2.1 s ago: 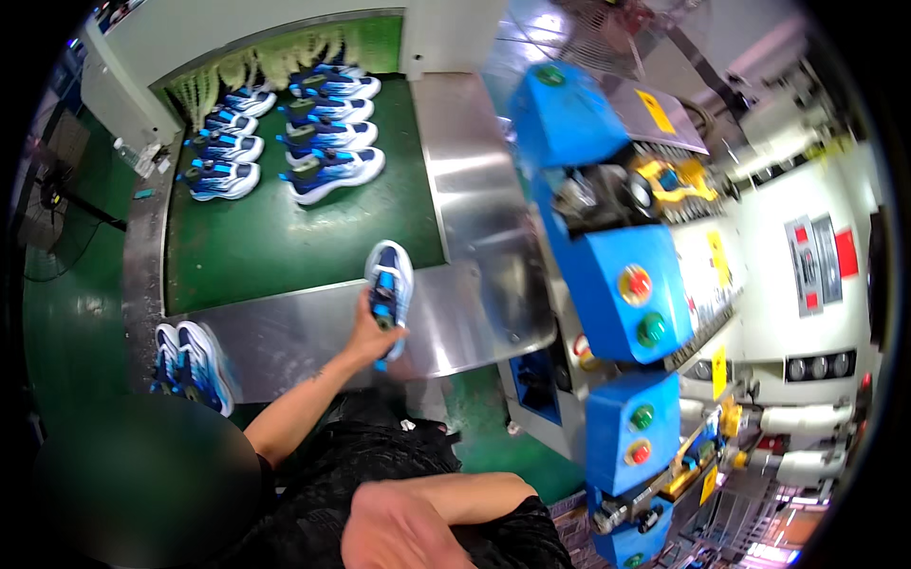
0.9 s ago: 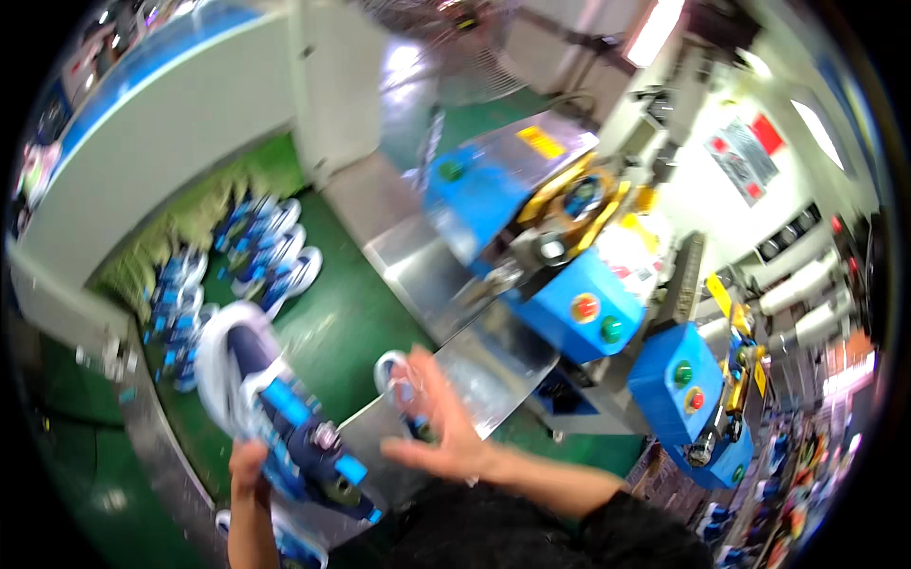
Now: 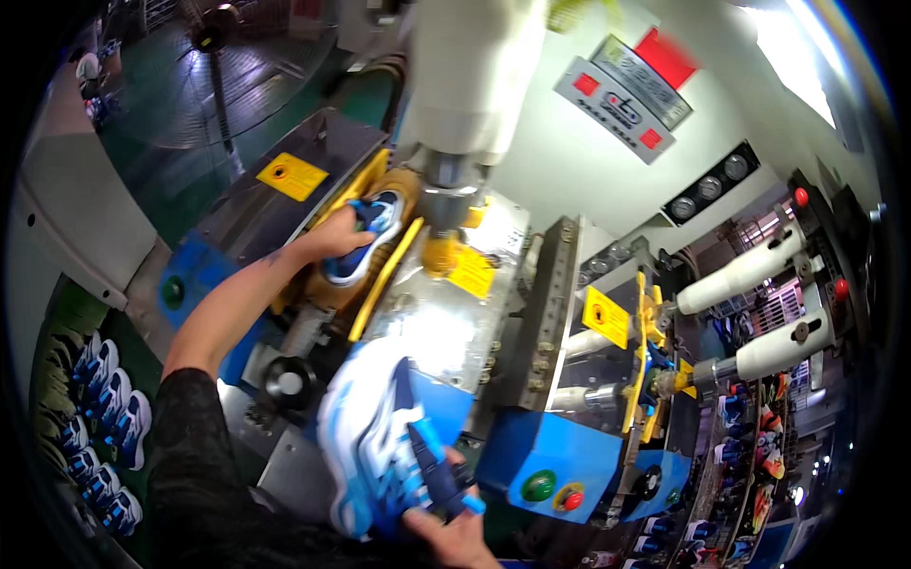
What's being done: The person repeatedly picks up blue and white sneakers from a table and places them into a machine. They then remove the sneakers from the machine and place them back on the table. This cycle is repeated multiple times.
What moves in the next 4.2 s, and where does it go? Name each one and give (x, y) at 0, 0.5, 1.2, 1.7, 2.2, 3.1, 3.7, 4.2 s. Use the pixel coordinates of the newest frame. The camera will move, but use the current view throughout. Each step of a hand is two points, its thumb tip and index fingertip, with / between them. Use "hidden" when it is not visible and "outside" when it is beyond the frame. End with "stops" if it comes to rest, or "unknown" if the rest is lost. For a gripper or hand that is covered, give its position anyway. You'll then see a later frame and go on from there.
blue and white sneaker: (387, 444) (376, 243) (329, 233) (346, 243) stops
blue and white sneaker: (364, 235) (178, 349) (181, 444) (318, 532) outside hidden hidden hidden
left hand: (372, 233)/(361, 211) (136, 395)/(150, 365) (150, 462)/(166, 438) outside/(278, 541) outside unknown
right hand: (401, 514)/(435, 457) (390, 217)/(389, 224) (331, 262)/(366, 228) (381, 547)/(373, 485) (325, 562)/(330, 525) unknown

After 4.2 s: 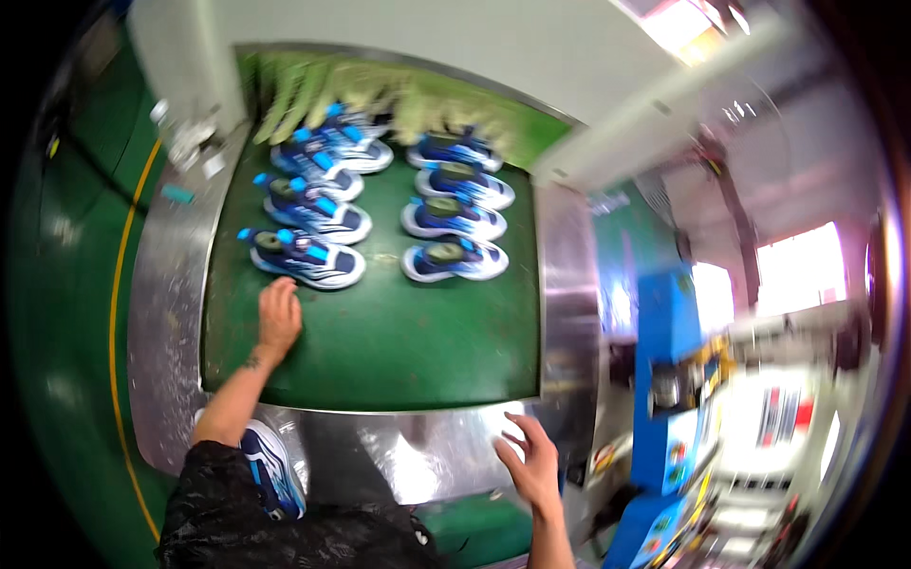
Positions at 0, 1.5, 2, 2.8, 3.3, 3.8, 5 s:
blue and white sneaker: (305, 259) outside outside (652, 525) (661, 534) (668, 543) hidden
blue and white sneaker: hidden outside (659, 533) (591, 562) (565, 523) (538, 520) (470, 487)
blue and white sneaker: (454, 259) (454, 259) (454, 259) (454, 259) (454, 259) (454, 259) (452, 292)
left hand: (299, 306)/(298, 290) outside/(626, 550) (645, 528)/(664, 513) (585, 557)/(568, 531) (570, 515)/(551, 496) (543, 520)/(529, 500) (242, 270)/(234, 245)
right hand: (488, 449)/(504, 417) outside outside (664, 521)/(658, 527) (658, 529)/(662, 536) (636, 496)/(650, 487) (461, 315)/(460, 280)

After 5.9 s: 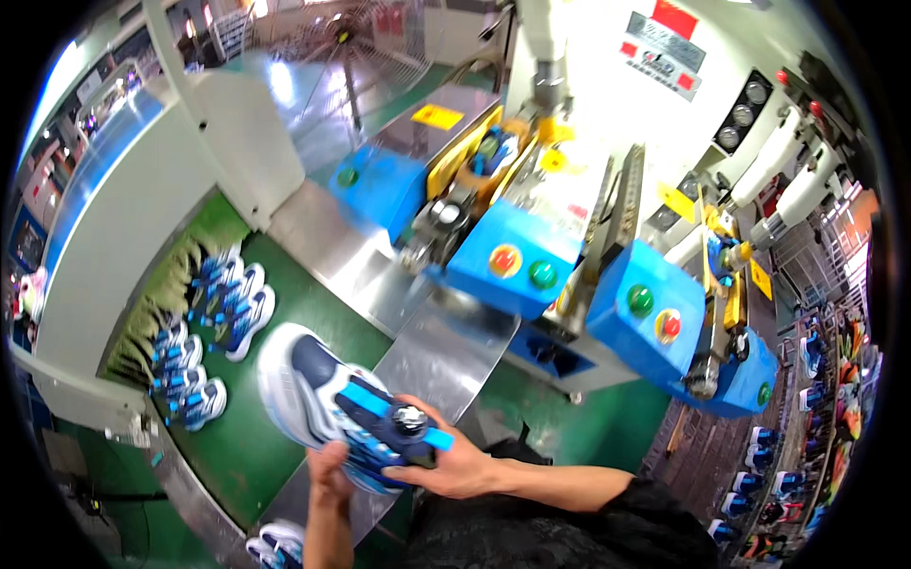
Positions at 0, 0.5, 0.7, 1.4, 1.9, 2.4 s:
blue and white sneaker: (494, 149) (493, 141) (490, 153) (307, 267) (341, 234) (523, 362)
blue and white sneaker: (346, 410) (491, 282) (515, 275) (488, 171) (487, 163) (487, 163)
left hand: (332, 440)/(340, 393) (470, 166)/(446, 147) (495, 163)/(481, 154) (280, 331)/(282, 328) (297, 321)/(317, 306) (475, 448)/(433, 412)
right hand: (388, 473)/(391, 404) (522, 332)/(525, 288) (531, 311)/(548, 285) (479, 155)/(507, 148) (478, 214)/(492, 176) (489, 407)/(460, 383)

